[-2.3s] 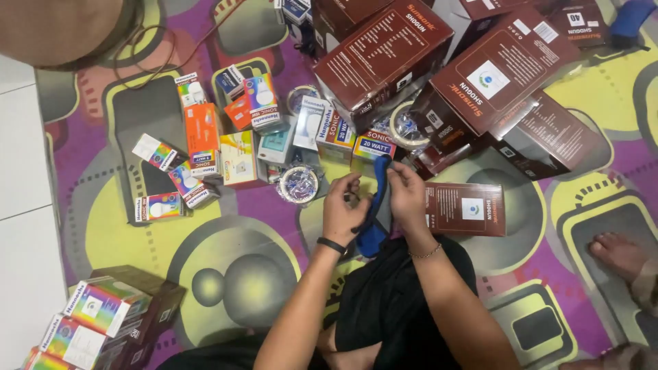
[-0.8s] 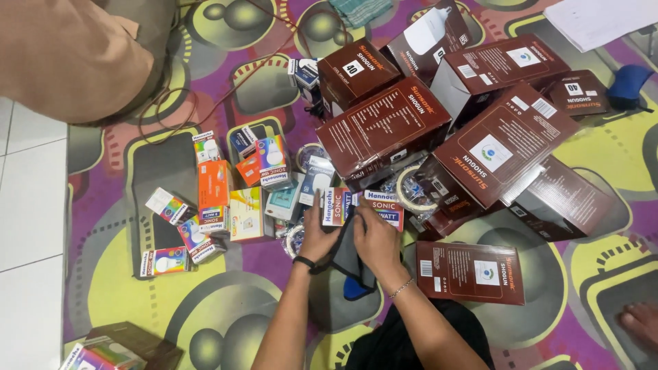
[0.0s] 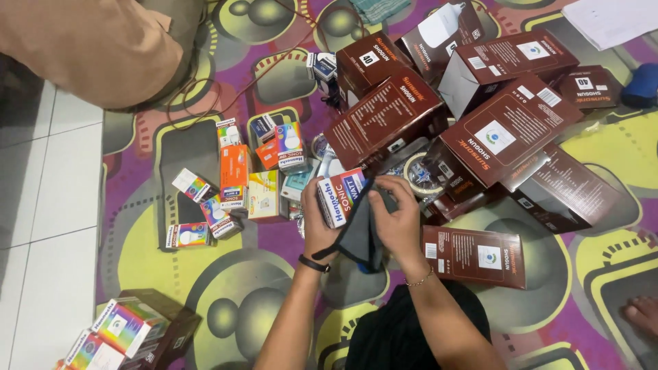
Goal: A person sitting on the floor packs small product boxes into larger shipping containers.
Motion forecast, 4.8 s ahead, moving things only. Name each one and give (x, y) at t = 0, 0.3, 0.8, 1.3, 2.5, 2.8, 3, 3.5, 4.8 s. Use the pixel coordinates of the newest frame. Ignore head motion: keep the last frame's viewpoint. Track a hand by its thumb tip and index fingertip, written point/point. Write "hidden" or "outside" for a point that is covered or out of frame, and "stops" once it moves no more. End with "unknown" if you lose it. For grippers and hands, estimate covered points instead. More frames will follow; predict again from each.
blue and gray cloth: (360, 236) (343, 273) (328, 293) (338, 315) (345, 287) (329, 300) (334, 303) (332, 317) (284, 286)
rainbow Hannochs Sonic 20W bulb box: (341, 198) (332, 230) (311, 257) (313, 278) (325, 249) (313, 256) (293, 263) (290, 296) (270, 269)
left hand: (355, 217)/(321, 175) (347, 249)/(319, 212) (331, 259)/(306, 235) (338, 285)/(306, 255) (348, 264)/(313, 229) (336, 275)/(293, 234) (307, 288)/(255, 244) (299, 307)/(246, 255) (283, 307)/(244, 246)
right hand: (372, 191)/(374, 184) (338, 230)/(339, 225) (322, 248)/(323, 240) (328, 260)/(327, 254) (345, 244)/(343, 239) (320, 257)/(315, 253) (327, 256)/(323, 247) (319, 278)/(312, 246) (265, 277)/(261, 271)

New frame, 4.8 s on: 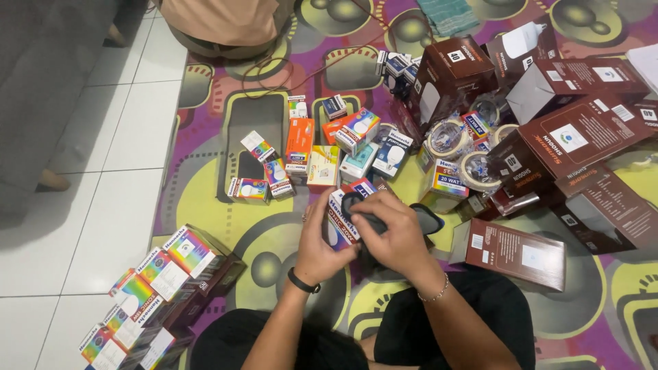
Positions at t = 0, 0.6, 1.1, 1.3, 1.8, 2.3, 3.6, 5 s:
blue and gray cloth: (368, 226) (355, 230) (362, 226) (370, 223) (368, 222) (369, 216) (376, 225) (359, 230)
rainbow Hannochs Sonic 20W bulb box: (347, 216) (348, 241) (351, 240) (356, 241) (358, 245) (359, 244) (359, 241) (342, 236)
left hand: (355, 249)/(332, 190) (334, 221)/(323, 203) (338, 230)/(322, 195) (344, 229)/(330, 192) (377, 268)/(351, 208) (365, 256)/(343, 204) (356, 250)/(329, 201) (345, 248)/(315, 199)
right hand: (352, 215)/(350, 210) (348, 224)/(348, 218) (356, 218)/(354, 211) (367, 214)/(366, 207) (363, 215)/(360, 209) (365, 211)/(364, 205) (373, 208)/(371, 205) (354, 226)/(354, 221)

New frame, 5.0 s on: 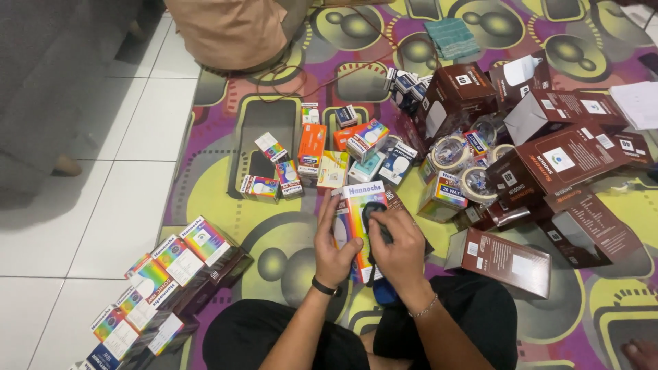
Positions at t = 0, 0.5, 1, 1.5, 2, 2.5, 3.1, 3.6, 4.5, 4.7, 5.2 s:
blue and gray cloth: (374, 224) (384, 219) (383, 222) (383, 227) (412, 277) (406, 284) (412, 267) (414, 261) (416, 278) (403, 277) (410, 287)
rainbow Hannochs Sonic 20W bulb box: (359, 228) (363, 234) (358, 222) (352, 222) (367, 239) (370, 251) (369, 254) (372, 256) (370, 250) (353, 236) (359, 245)
left hand: (362, 239)/(335, 194) (368, 242)/(339, 197) (364, 232)/(327, 192) (366, 238)/(305, 202) (356, 243)/(339, 212) (357, 244)/(338, 217) (351, 245)/(343, 219) (351, 247)/(344, 222) (347, 241)/(340, 216) (332, 230)/(323, 210) (346, 241)/(321, 217)
right hand: (370, 220)/(370, 216) (380, 210)/(378, 207) (376, 215)/(376, 210) (376, 224)/(374, 221) (399, 201)/(394, 198) (399, 203)/(398, 197) (402, 198)/(398, 195) (398, 204)/(396, 197) (402, 202)/(400, 198) (378, 233)/(376, 228) (389, 202)/(387, 197)

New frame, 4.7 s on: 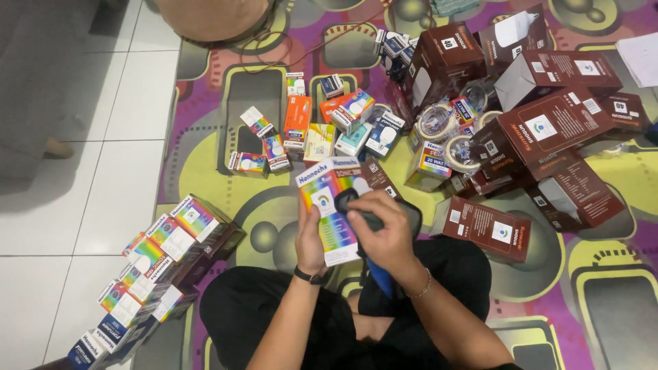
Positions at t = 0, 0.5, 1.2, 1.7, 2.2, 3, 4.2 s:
blue and gray cloth: (372, 252) (381, 260) (373, 256) (372, 249) (373, 248) (356, 216) (373, 212)
rainbow Hannochs Sonic 20W bulb box: (333, 211) (337, 220) (345, 238) (340, 222) (345, 228) (337, 218) (353, 214)
left hand: (311, 206)/(304, 186) (323, 217)/(301, 193) (357, 242)/(316, 190) (335, 230)/(298, 192) (341, 228)/(306, 188) (351, 244)/(321, 188) (358, 240)/(336, 191)
right hand: (350, 211)/(347, 206) (362, 179)/(360, 175) (358, 197)/(357, 192) (361, 211)/(362, 208) (365, 196)/(365, 194) (341, 208)/(341, 203) (354, 207)/(354, 206)

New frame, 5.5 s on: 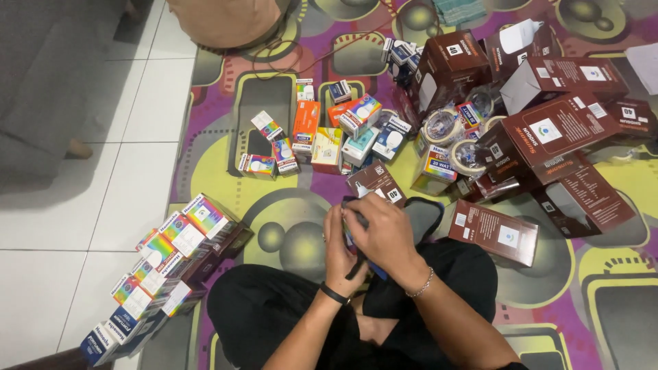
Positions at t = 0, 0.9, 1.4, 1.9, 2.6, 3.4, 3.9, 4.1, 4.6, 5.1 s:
blue and gray cloth: (360, 221) (378, 251) (380, 252) (380, 242) (383, 260) (379, 252) (371, 245) (362, 265) (356, 268) (354, 274)
rainbow Hannochs Sonic 20W bulb box: (350, 228) (354, 228) (355, 227) (354, 223) (350, 242) (345, 240) (345, 241) (329, 230) (322, 230) (322, 227)
left hand: (372, 242)/(343, 195) (359, 254)/(338, 204) (362, 256)/(339, 206) (367, 252)/(335, 201) (325, 227)/(341, 216) (337, 234)/(335, 211) (336, 234)/(336, 213) (318, 224)/(316, 202) (309, 221)/(307, 202) (305, 220)/(296, 200)
right hand: (345, 211)/(346, 210) (365, 197)/(368, 197) (367, 200)/(370, 200) (369, 197)/(368, 195) (377, 214)/(383, 202) (358, 211)/(355, 195) (355, 206)/(353, 199) (347, 230)/(345, 225) (341, 237)/(339, 231) (332, 236)/(330, 231)

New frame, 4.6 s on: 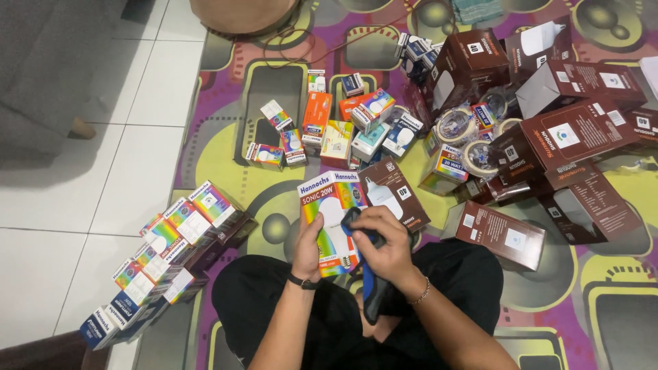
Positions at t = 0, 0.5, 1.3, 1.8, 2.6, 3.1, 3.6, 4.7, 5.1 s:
blue and gray cloth: (368, 262) (366, 268) (363, 263) (360, 259) (374, 261) (367, 263) (367, 265) (365, 263) (368, 215)
rainbow Hannochs Sonic 20W bulb box: (332, 223) (331, 220) (339, 223) (334, 228) (348, 229) (335, 228) (331, 213) (337, 224) (348, 233)
left hand: (319, 213)/(318, 193) (315, 212)/(306, 191) (321, 216)/(310, 193) (307, 220)/(305, 199) (328, 220)/(322, 194) (311, 218)/(334, 203) (306, 202)/(326, 195) (310, 202)/(341, 200) (323, 216)/(345, 213)
right hand: (353, 230)/(351, 225) (345, 229)/(343, 224) (363, 212)/(361, 209) (354, 216)/(354, 213) (367, 226)/(367, 221) (356, 229)/(353, 222) (359, 223)/(358, 219) (353, 237)/(353, 231) (355, 202)/(356, 199)

